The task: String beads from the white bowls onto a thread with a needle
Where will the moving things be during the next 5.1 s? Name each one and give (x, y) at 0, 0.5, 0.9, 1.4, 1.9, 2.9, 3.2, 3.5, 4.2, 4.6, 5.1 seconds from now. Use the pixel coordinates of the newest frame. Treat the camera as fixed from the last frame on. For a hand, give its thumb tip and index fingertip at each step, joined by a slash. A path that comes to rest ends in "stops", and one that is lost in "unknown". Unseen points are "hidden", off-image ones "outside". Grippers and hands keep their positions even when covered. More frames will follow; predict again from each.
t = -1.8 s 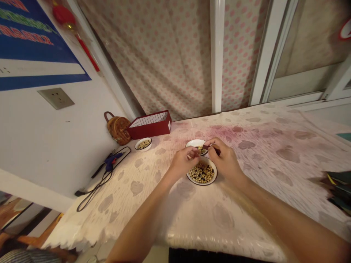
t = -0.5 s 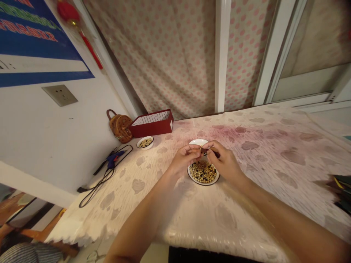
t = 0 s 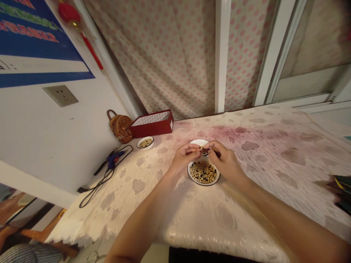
left hand: (203, 153)/(199, 148) (198, 159)/(198, 157) (198, 173)/(200, 170) (199, 164)/(203, 164) (205, 159)/(200, 156) (197, 153)/(199, 150) (208, 174)/(208, 170) (203, 170)/(207, 170) (203, 158)/(203, 149) (203, 156)/(202, 149) (197, 151)/(199, 145)

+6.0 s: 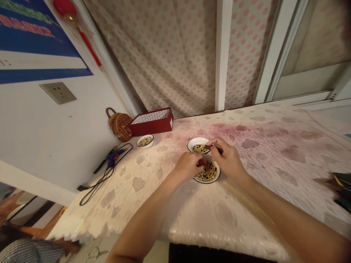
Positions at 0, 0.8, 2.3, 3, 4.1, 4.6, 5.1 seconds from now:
left hand: (201, 167)/(205, 167) (204, 155)/(202, 149) (203, 168)/(205, 168) (202, 170)/(205, 170) (204, 154)/(201, 148) (199, 148)/(198, 141) (198, 159)/(208, 161)

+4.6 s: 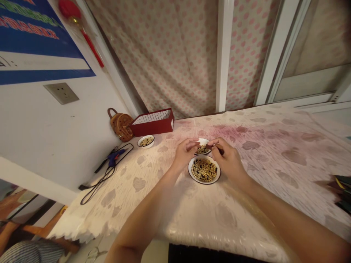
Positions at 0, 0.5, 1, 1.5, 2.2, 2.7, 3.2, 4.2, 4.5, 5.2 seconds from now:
left hand: (200, 148)/(198, 142) (199, 160)/(208, 162) (204, 171)/(207, 167) (203, 162)/(206, 156) (205, 154)/(201, 148) (201, 149)/(198, 144) (207, 168)/(209, 163) (203, 155)/(202, 152) (202, 151)/(200, 148) (203, 152)/(201, 148)

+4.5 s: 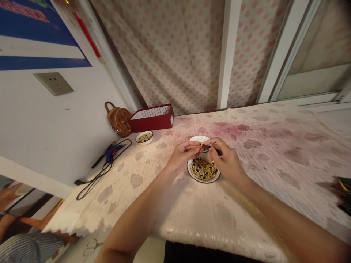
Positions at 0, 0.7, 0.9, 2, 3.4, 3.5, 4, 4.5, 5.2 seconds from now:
left hand: (202, 149)/(200, 145) (203, 150)/(201, 145) (201, 148)/(199, 144) (203, 166)/(207, 168) (200, 148)/(199, 144) (200, 149)/(199, 144) (201, 150)/(200, 145) stops

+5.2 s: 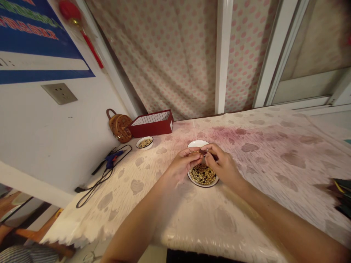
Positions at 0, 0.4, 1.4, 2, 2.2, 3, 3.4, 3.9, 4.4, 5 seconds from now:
dark red beading tool with needle: (206, 153) (206, 153) (212, 147) (209, 151) (206, 152) (209, 150) (211, 149) (211, 148) (209, 150) (209, 151)
left hand: (201, 156)/(200, 150) (201, 155)/(199, 150) (203, 172)/(209, 172) (201, 154)/(198, 151) (201, 153)/(198, 149) (198, 149)/(196, 144) (200, 161)/(203, 159) (202, 170)/(209, 169) (202, 158)/(202, 155) (201, 154)/(198, 150)
right hand: (207, 153)/(203, 151) (207, 154)/(203, 151) (213, 149)/(209, 146) (209, 152)/(205, 148) (208, 153)/(203, 150) (211, 151)/(206, 148) (213, 150)/(208, 147) (213, 150)/(208, 147) (211, 151)/(206, 149) (210, 152)/(206, 150)

